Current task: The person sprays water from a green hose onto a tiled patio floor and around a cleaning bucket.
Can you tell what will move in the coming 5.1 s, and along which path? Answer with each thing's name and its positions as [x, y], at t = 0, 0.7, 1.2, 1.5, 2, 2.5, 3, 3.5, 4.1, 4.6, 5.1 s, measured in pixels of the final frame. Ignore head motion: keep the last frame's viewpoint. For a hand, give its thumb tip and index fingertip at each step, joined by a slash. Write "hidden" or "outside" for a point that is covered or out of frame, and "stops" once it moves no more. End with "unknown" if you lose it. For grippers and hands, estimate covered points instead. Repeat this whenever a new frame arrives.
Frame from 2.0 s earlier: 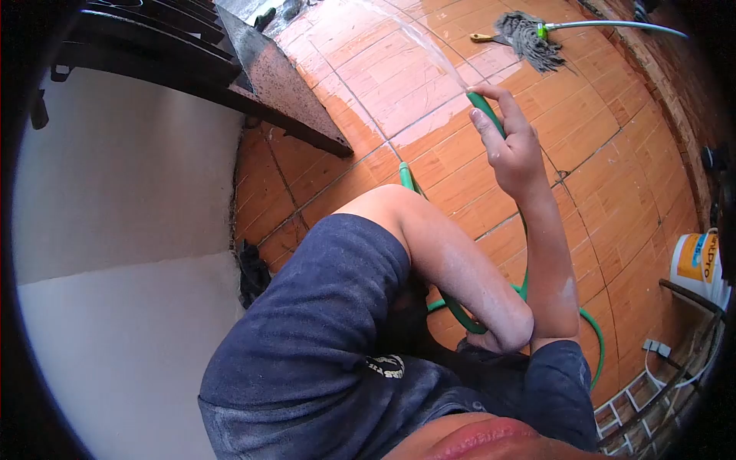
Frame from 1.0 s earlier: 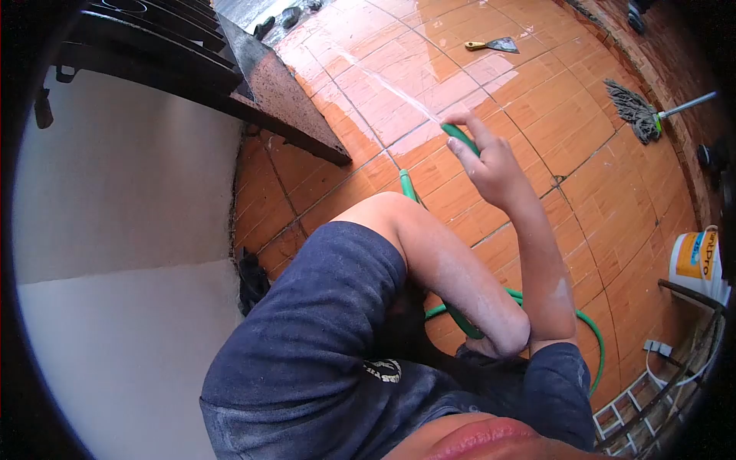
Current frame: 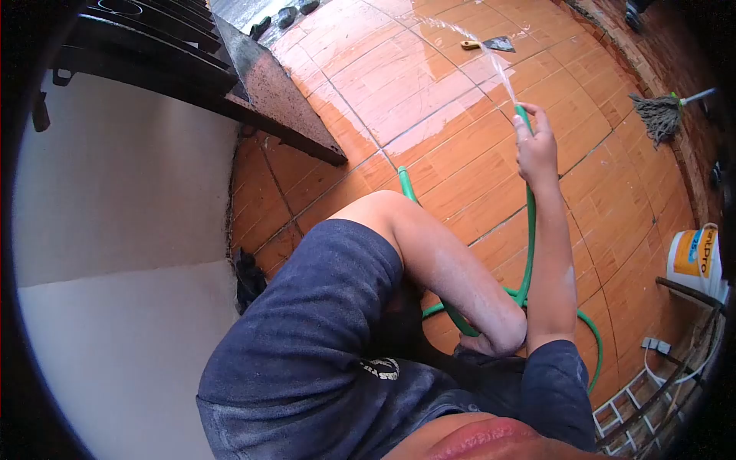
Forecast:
green garden hose: [529, 255] [529, 252] [521, 289] [517, 295] [518, 296] [539, 258] [549, 237] [549, 254] [582, 280] [565, 293] [569, 282]
left hand: [457, 332]/[465, 326] [462, 332]/[473, 329] [460, 332]/[474, 332] [462, 330]/[475, 332] [461, 330]/[473, 332] [465, 330]/[478, 333] [462, 329]/[474, 330] [465, 331]/[478, 334] [475, 338]/[488, 340] [470, 357]/[487, 350] [469, 352]/[485, 345]
right hand: [516, 119]/[518, 112] [520, 111]/[523, 103] [501, 112]/[503, 101] [497, 109]/[499, 100] [496, 110]/[497, 101] [539, 105]/[541, 97] [555, 106]/[556, 101] [544, 111]/[545, 106] [604, 159]/[606, 155] [524, 186]/[520, 179] [562, 164]/[561, 159]

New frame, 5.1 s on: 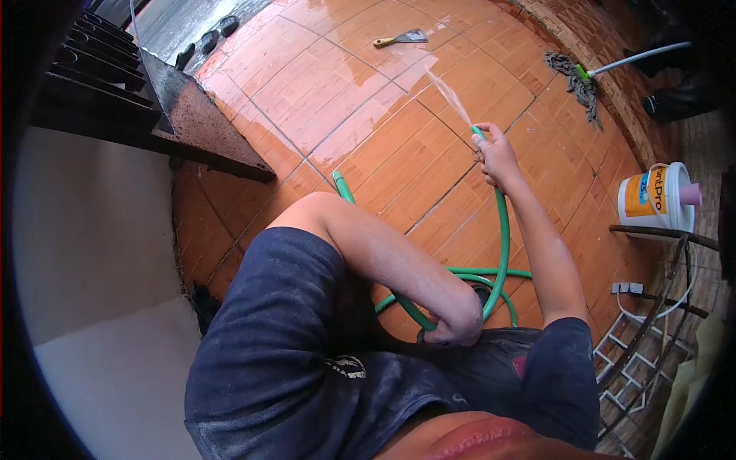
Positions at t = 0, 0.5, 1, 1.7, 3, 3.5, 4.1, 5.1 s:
green garden hose: [505, 247] [505, 242] [508, 245] [498, 248] [520, 254] [520, 250] [518, 245] [523, 255]
left hand: [422, 334]/[437, 325] [421, 332]/[437, 325] [420, 332]/[437, 324] [418, 332]/[434, 323] [424, 329]/[442, 327] [423, 327]/[444, 331] [427, 326]/[446, 325] [438, 317]/[451, 314]
right hand: [475, 137]/[475, 132] [477, 134]/[476, 129] [501, 133]/[502, 130] [460, 139]/[460, 134] [521, 140]/[520, 138] [514, 130]/[514, 126] [512, 120]/[512, 117] [567, 155]/[569, 154]

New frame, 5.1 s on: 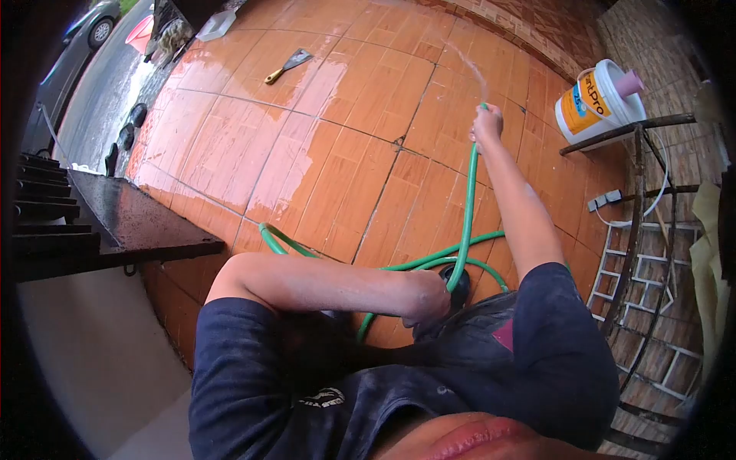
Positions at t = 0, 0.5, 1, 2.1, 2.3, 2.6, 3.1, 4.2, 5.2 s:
left hand: [403, 319]/[416, 312] [419, 302]/[422, 300] [422, 301]/[422, 299] [414, 307]/[418, 303] [416, 303]/[419, 301] [415, 305]/[420, 302] [412, 306]/[421, 303] [411, 306]/[419, 302] [407, 312]/[416, 308]
right hand: [477, 106]/[479, 104] [517, 117]/[519, 117] [509, 111]/[511, 111] [488, 105]/[491, 105] [504, 110]/[506, 111] [490, 104]/[493, 104] [490, 104]/[493, 104] [482, 98]/[486, 96] [474, 96]/[478, 94]

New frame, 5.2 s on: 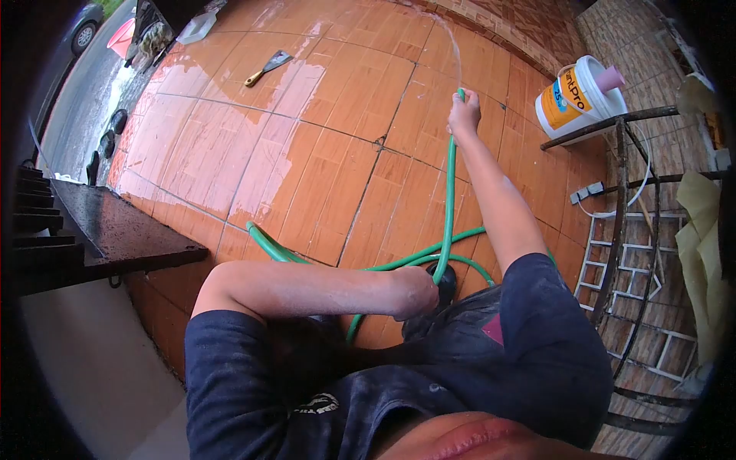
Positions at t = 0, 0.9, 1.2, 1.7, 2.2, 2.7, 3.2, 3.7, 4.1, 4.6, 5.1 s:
green garden hose: [449, 213] [445, 210] [442, 210] [435, 213] [431, 211] [429, 210] [425, 209] [420, 208] [419, 205] [414, 207] [412, 206]
left hand: [397, 311]/[406, 306] [394, 313]/[408, 307] [397, 313]/[406, 308] [391, 322]/[403, 315] [390, 321]/[402, 314] [390, 321]/[404, 316] [389, 324]/[404, 318] [388, 330]/[404, 319] [388, 329]/[403, 323] stops
right hand: [455, 93]/[459, 92] [438, 88]/[441, 85] [425, 85]/[428, 81] [397, 93]/[398, 90] unknown

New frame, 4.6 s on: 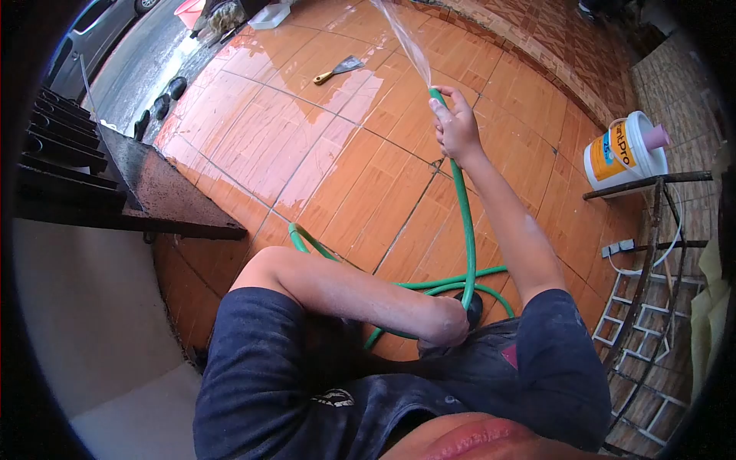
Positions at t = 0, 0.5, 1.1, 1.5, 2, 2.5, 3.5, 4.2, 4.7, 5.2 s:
green garden hose: [469, 232] [468, 231] [468, 232] [467, 232] [467, 232] [468, 231] [471, 240] [495, 258] [497, 254] [527, 286]
left hand: [416, 343]/[431, 337] [416, 345]/[433, 342] [417, 345]/[434, 341] [416, 346]/[432, 341] [418, 344]/[435, 340] [417, 344]/[434, 339] [416, 349]/[434, 344] [431, 336]/[437, 331] [441, 324]/[443, 320] [468, 311]/[467, 309]
right hand: [433, 100]/[432, 92] [432, 99]/[431, 91] [427, 99]/[426, 91] [424, 100]/[423, 93] [427, 98]/[425, 89] [428, 97]/[427, 89] [438, 119]/[440, 115] [504, 152]/[505, 150] [550, 169]/[551, 170] [593, 225]/[595, 227]

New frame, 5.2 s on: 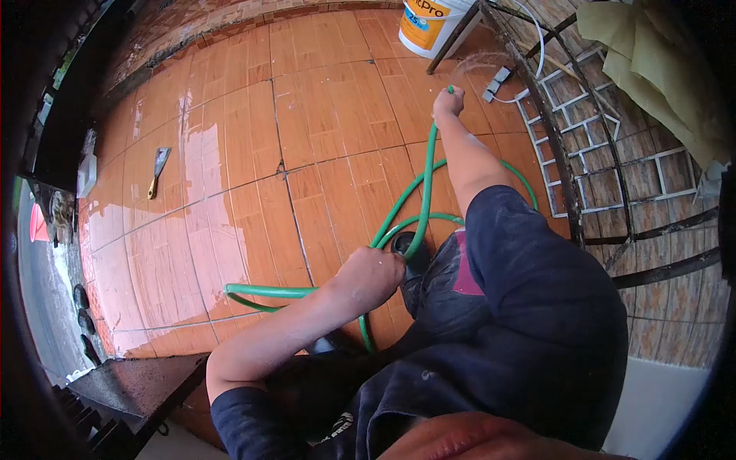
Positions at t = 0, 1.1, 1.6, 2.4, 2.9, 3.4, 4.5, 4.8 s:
green garden hose: [427, 198] [443, 195] [446, 195] [443, 196] [446, 204] [442, 214] [488, 231] [495, 239]
left hand: [386, 274]/[383, 273] [404, 270]/[401, 269] [407, 266]/[403, 266] [406, 270]/[402, 270] [406, 278]/[400, 278] [402, 282]/[397, 279] [438, 303]/[438, 300] [435, 317]/[436, 313]
right hand: [447, 91]/[452, 90] [461, 91]/[465, 89] [467, 94]/[471, 94] [462, 100]/[464, 99] [454, 112]/[455, 111] [477, 129]/[489, 133] [519, 143]/[516, 143] [538, 146]/[532, 147]

